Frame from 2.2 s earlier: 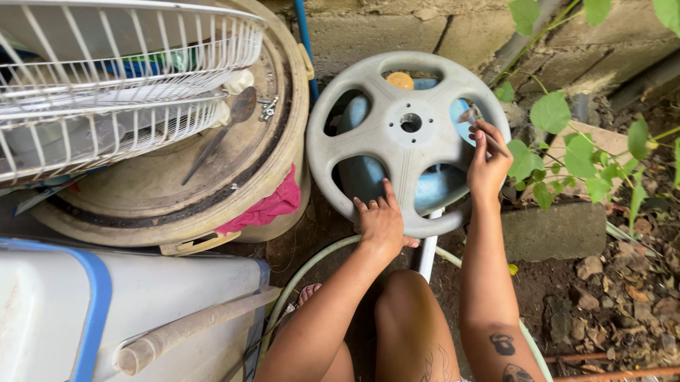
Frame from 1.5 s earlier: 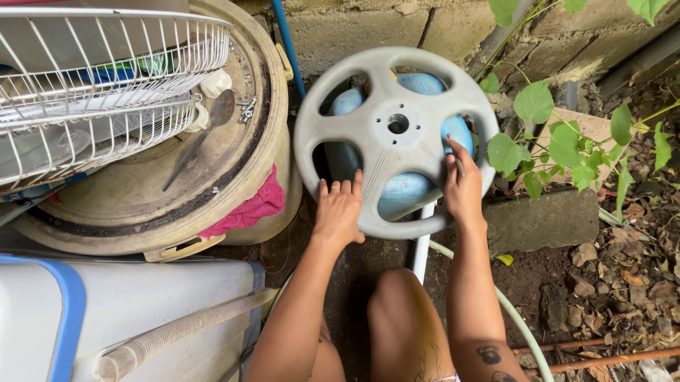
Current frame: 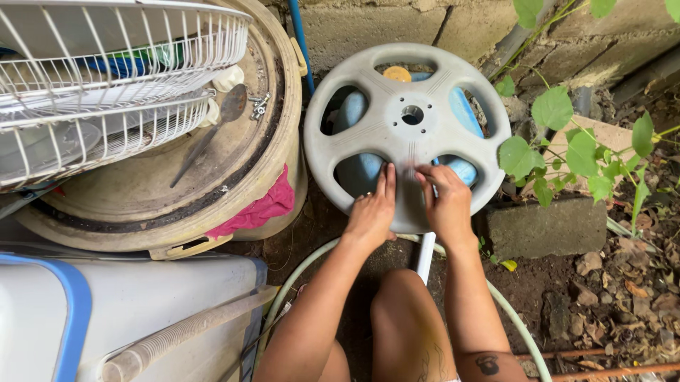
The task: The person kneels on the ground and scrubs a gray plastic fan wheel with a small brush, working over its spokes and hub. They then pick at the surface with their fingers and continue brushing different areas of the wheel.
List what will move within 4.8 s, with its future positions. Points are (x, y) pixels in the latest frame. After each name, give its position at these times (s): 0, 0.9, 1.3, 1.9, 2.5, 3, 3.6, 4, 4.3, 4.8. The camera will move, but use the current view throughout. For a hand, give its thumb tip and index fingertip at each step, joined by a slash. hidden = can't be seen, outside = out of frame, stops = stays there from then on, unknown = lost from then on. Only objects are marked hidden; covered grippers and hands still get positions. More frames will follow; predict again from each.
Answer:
small thin brush: (428, 178) (437, 149) (437, 151) (439, 148) (437, 153) (444, 154) (437, 161) (434, 164) (438, 166) (438, 158)
right hand: (420, 175)/(420, 170) (428, 144)/(429, 140) (416, 154)/(420, 159) (427, 144)/(428, 144) (420, 150)/(423, 157) (429, 148)/(429, 144) (418, 158)/(420, 159) (416, 165)/(420, 165) (423, 161)/(425, 161) (423, 155)/(427, 152)

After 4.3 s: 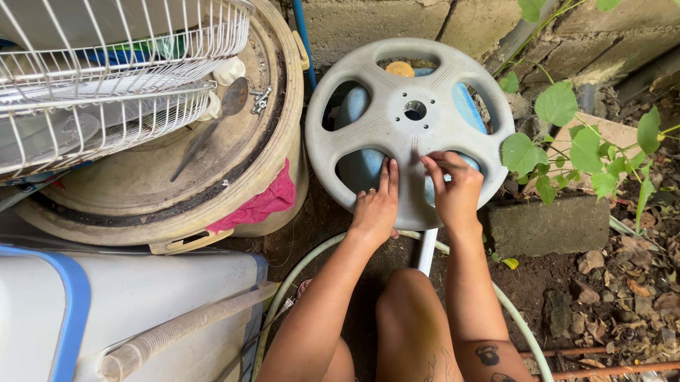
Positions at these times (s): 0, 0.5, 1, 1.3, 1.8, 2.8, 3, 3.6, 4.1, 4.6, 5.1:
small thin brush: (441, 162) (441, 154) (440, 156) (438, 154) (443, 151) (440, 144) (437, 148) (440, 184) (435, 177) (433, 178) (431, 208)
right hand: (426, 157)/(428, 157) (425, 151)/(429, 148) (422, 152)/(425, 150) (420, 158)/(425, 158) (429, 148)/(430, 144) (426, 142)/(428, 139) (421, 150)/(427, 150) (427, 184)/(427, 179) (421, 176)/(424, 174) (417, 180)/(423, 180) (421, 212)/(419, 202)

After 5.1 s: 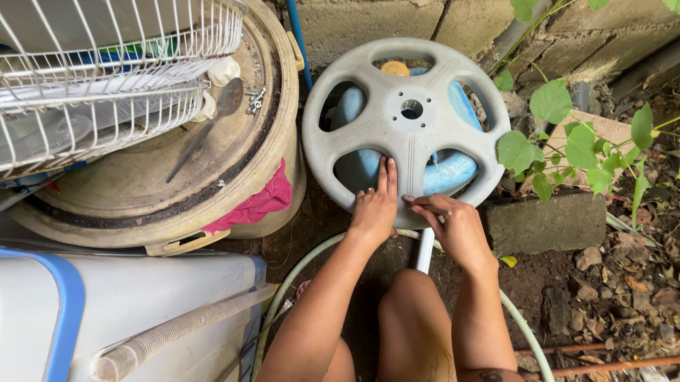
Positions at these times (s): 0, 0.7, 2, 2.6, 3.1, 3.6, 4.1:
small thin brush: (428, 207) (433, 199) (428, 192) (428, 181) (424, 191) (430, 180) (432, 165)
left hand: (393, 235)/(385, 159) (393, 235)/(387, 161) (413, 234)/(380, 155) (415, 235)/(382, 149) (418, 240)/(386, 156) stops
right hand: (418, 211)/(416, 201) (421, 195)/(416, 182) (419, 198)/(412, 190) (421, 188)/(407, 181) (409, 190)/(402, 188) (418, 174)/(410, 162) (418, 158)/(415, 149)

